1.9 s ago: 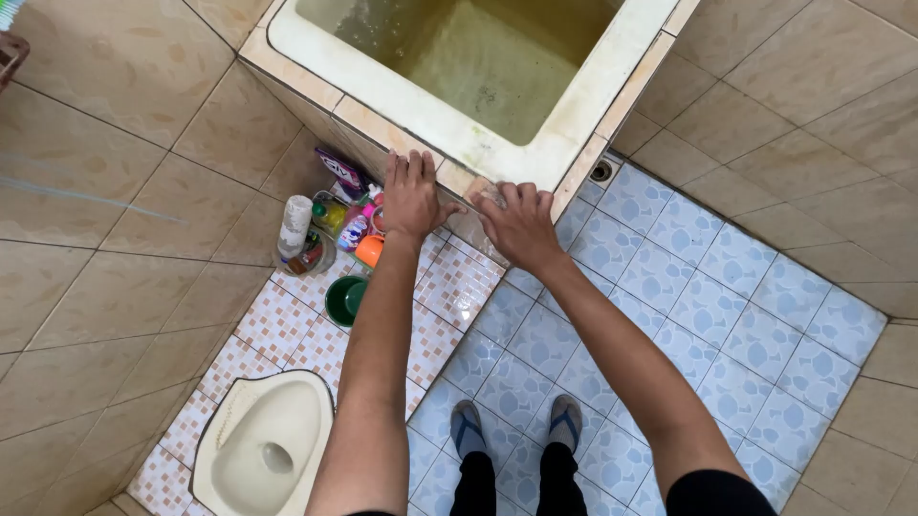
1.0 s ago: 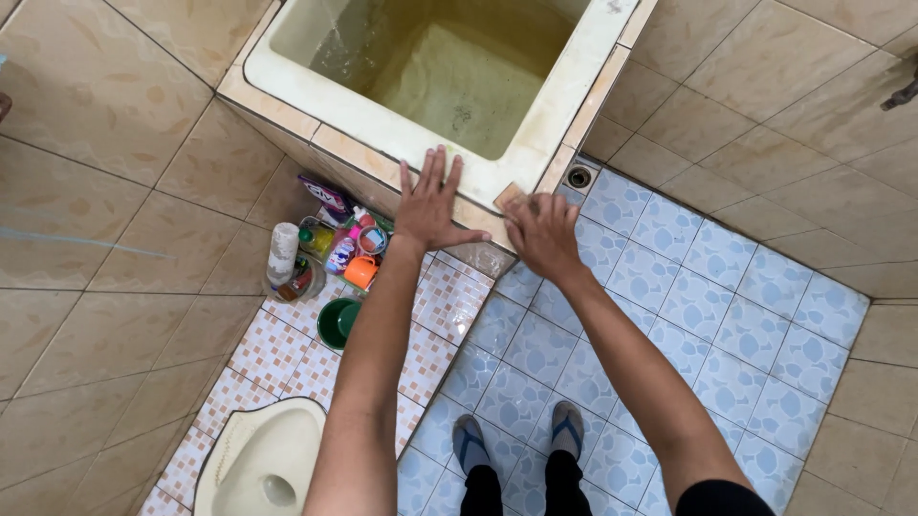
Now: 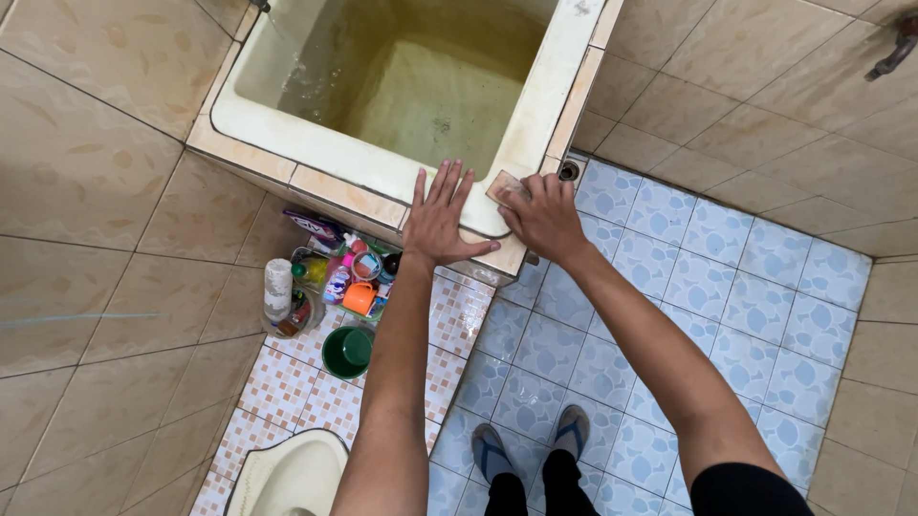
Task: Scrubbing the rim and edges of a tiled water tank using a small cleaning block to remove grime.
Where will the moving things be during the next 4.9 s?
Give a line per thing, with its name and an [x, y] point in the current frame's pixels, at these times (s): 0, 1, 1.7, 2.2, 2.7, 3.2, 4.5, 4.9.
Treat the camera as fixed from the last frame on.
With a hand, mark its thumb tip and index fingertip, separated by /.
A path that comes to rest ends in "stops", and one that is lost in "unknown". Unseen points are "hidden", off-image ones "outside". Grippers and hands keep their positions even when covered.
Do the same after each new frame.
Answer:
small tan scrubbing block: [505, 189] [515, 148] [497, 177] [492, 183] [497, 184] [516, 151] [532, 157] [526, 213]
left hand: [502, 246]/[473, 171] [499, 238]/[474, 168] [500, 237]/[473, 170] [498, 233]/[472, 167] [499, 227]/[471, 167] [503, 243]/[467, 162] [503, 237]/[467, 163] [495, 223]/[466, 161]
right hand: [502, 212]/[509, 195] [510, 168]/[523, 153] [490, 199]/[497, 183] [484, 202]/[499, 192] [493, 206]/[504, 190] [506, 171]/[524, 160] [524, 180]/[540, 174] [531, 239]/[523, 219]

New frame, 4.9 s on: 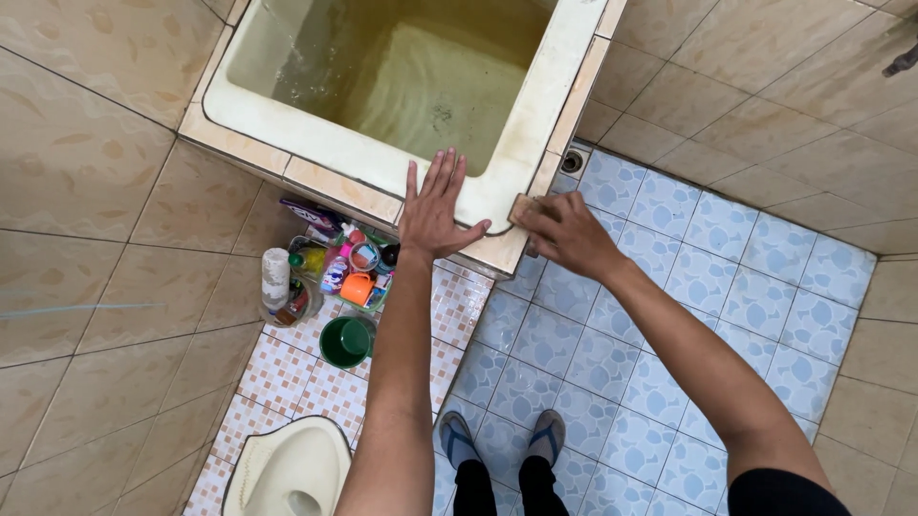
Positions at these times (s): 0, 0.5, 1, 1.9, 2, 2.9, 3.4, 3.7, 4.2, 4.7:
small tan scrubbing block: [525, 212] [548, 176] [551, 166] [531, 211] [553, 164] [532, 196] [519, 183] [517, 162] [509, 173] [517, 156]
left hand: [493, 222]/[464, 157] [492, 221]/[466, 157] [493, 221]/[467, 158] [493, 220]/[467, 157] [493, 221]/[467, 158] [491, 222]/[467, 157] [493, 222]/[467, 158] [492, 223]/[467, 159] [491, 223]/[466, 158] [528, 199]/[497, 124]
right hand: [529, 239]/[521, 218] [551, 199]/[545, 187] [551, 185]/[555, 173] [533, 227]/[535, 220] [552, 185]/[555, 172] [532, 214]/[531, 203] [518, 204]/[517, 192] [511, 183]/[512, 168] [506, 196]/[505, 180] [511, 175]/[519, 163]

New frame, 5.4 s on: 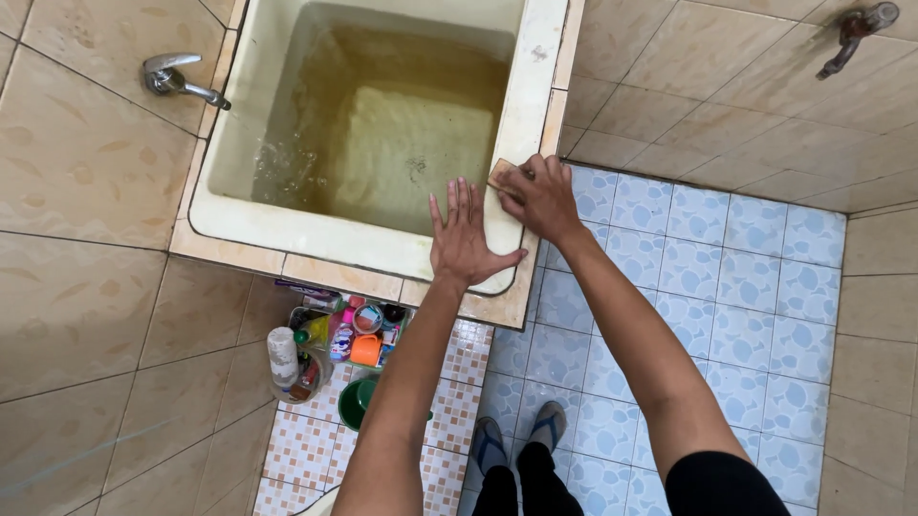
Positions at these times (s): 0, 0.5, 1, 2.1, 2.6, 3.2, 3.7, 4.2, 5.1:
small tan scrubbing block: [505, 176] [502, 188] [498, 196] [500, 169] [500, 152] [497, 164] [493, 179] [496, 188] [500, 178]
right hand: [500, 196]/[509, 183] [501, 210]/[505, 194] [496, 214]/[500, 200] [494, 189]/[502, 173] [492, 168]/[498, 156] [490, 181]/[495, 170] [487, 200]/[492, 186] [492, 206]/[494, 192] [496, 198]/[504, 182]

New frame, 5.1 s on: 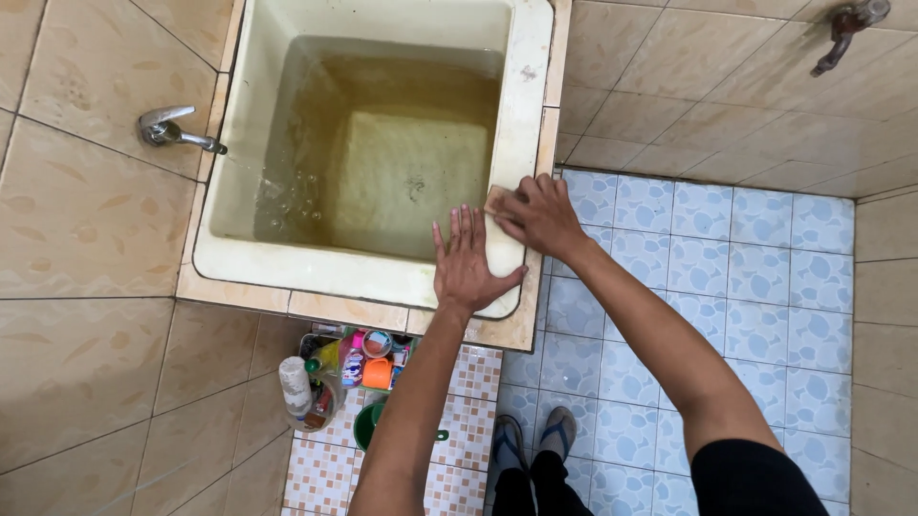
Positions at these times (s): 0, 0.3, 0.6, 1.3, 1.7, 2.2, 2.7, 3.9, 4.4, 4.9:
small tan scrubbing block: [501, 202] [503, 195] [517, 162] [508, 173] [512, 190] [516, 177] [532, 167] [537, 218] [539, 207] [540, 189]
left hand: [532, 271]/[481, 211] [532, 271]/[481, 208] [528, 268]/[481, 206] [528, 265]/[483, 205] [527, 267]/[482, 206] [502, 262]/[482, 208] [508, 259]/[491, 206] stops
right hand: [497, 223]/[504, 206] [498, 217]/[507, 200] [514, 181]/[516, 170] [507, 194]/[511, 177] [511, 210]/[513, 194] [512, 198]/[516, 178] [524, 185]/[530, 170] [521, 234]/[533, 218] [529, 216]/[536, 207] [528, 199]/[537, 192]

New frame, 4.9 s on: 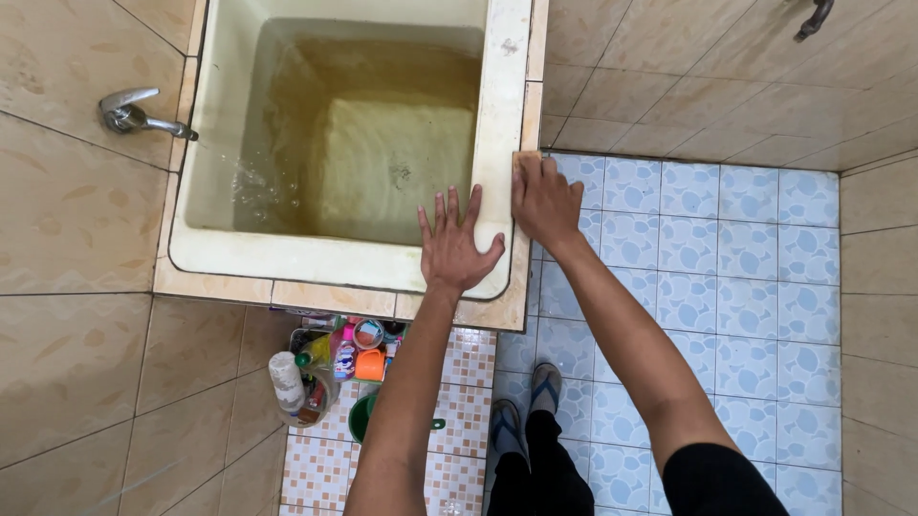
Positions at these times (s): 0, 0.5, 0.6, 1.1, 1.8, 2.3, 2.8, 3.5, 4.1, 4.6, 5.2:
small tan scrubbing block: [526, 165] [527, 157] [527, 157] [526, 168] [525, 181] [526, 162] [527, 134] [497, 136] [496, 120] [491, 142] [493, 144]
left hand: [502, 236]/[479, 186] [502, 237]/[478, 187] [502, 236]/[479, 186] [498, 235]/[479, 186] [501, 235]/[480, 184] [506, 219]/[482, 171] [530, 202]/[470, 141] [528, 194]/[464, 140] stops
right hand: [515, 176]/[524, 169] [515, 168]/[524, 162] [515, 169]/[524, 163] [513, 181]/[524, 176] [512, 195]/[523, 188] [516, 176]/[523, 169] [513, 159]/[528, 126] [503, 157]/[499, 138] [498, 140]/[500, 123] [495, 162]/[492, 148] [499, 167]/[497, 150]

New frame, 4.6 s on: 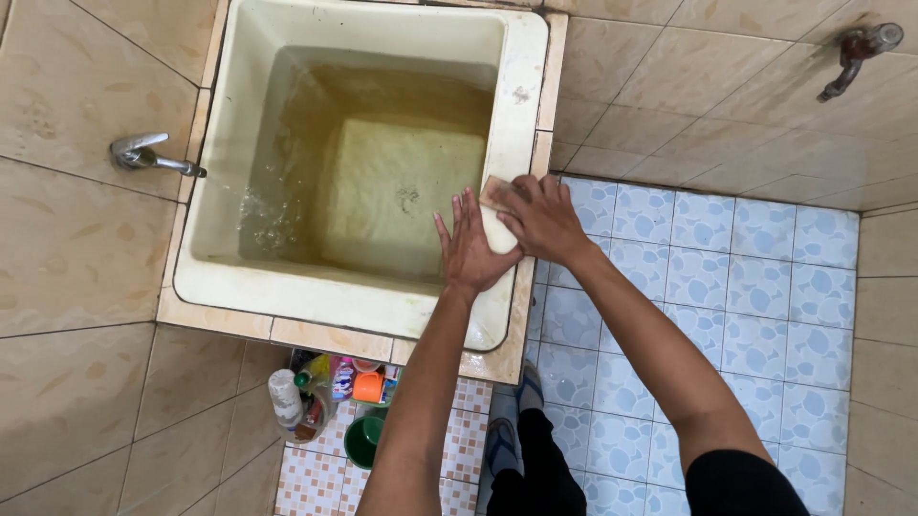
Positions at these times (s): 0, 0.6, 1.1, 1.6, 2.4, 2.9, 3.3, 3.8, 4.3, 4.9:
small tan scrubbing block: [496, 193] [498, 195] [508, 169] [505, 160] [507, 174] [500, 162] [504, 165] [499, 181] [501, 201] [511, 150]
right hand: [499, 215]/[498, 198] [504, 219]/[503, 201] [511, 188]/[508, 174] [505, 181]/[503, 165] [508, 196]/[504, 179] [500, 184]/[498, 168] [504, 187]/[500, 170] [498, 204]/[497, 188] [503, 223]/[500, 206] [513, 174]/[511, 157]

